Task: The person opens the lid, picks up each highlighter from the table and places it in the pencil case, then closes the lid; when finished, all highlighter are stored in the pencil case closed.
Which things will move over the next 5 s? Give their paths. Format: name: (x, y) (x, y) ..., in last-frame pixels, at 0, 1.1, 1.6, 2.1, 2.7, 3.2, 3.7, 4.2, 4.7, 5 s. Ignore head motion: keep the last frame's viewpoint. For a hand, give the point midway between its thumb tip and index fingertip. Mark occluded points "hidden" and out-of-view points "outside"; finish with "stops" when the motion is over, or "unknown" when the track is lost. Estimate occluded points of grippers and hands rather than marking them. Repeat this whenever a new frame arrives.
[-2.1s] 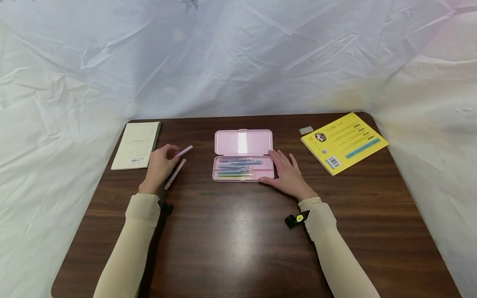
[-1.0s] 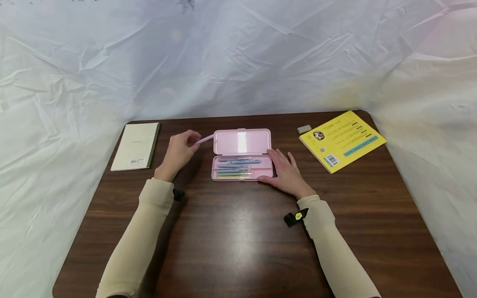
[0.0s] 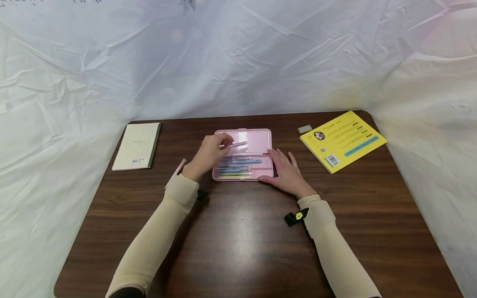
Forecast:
purple highlighter: (232, 146) (247, 161) stops
left hand: (232, 145) (248, 161) (248, 163) (242, 157) (207, 154) (182, 160) (176, 165) stops

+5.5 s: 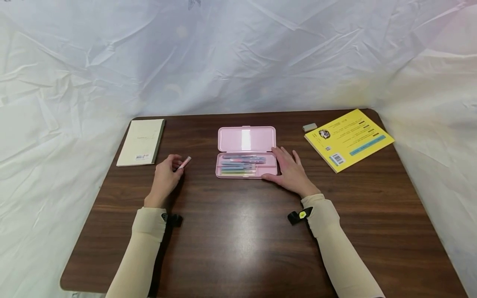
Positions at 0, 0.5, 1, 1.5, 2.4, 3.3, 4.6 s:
pink highlighter: (179, 169) (179, 168) (181, 165) (190, 160) (226, 153) (247, 154) (246, 156)
left hand: (181, 164) (181, 164) (183, 161) (194, 155) (230, 149) (252, 152) (240, 151)

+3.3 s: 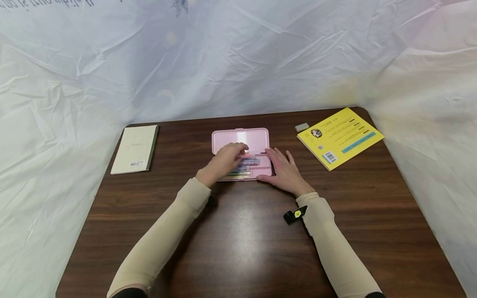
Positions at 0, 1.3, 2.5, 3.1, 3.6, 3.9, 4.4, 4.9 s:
left hand: (246, 154) (234, 153) (214, 141) (215, 133) (213, 135) (213, 137) (212, 142) (210, 148)

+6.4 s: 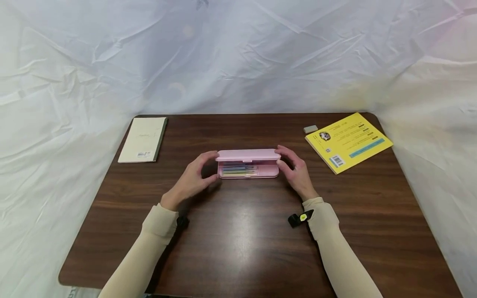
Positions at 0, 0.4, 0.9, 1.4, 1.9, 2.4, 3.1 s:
right hand: (279, 157) (276, 161) (271, 163) (268, 166) (268, 167) unknown

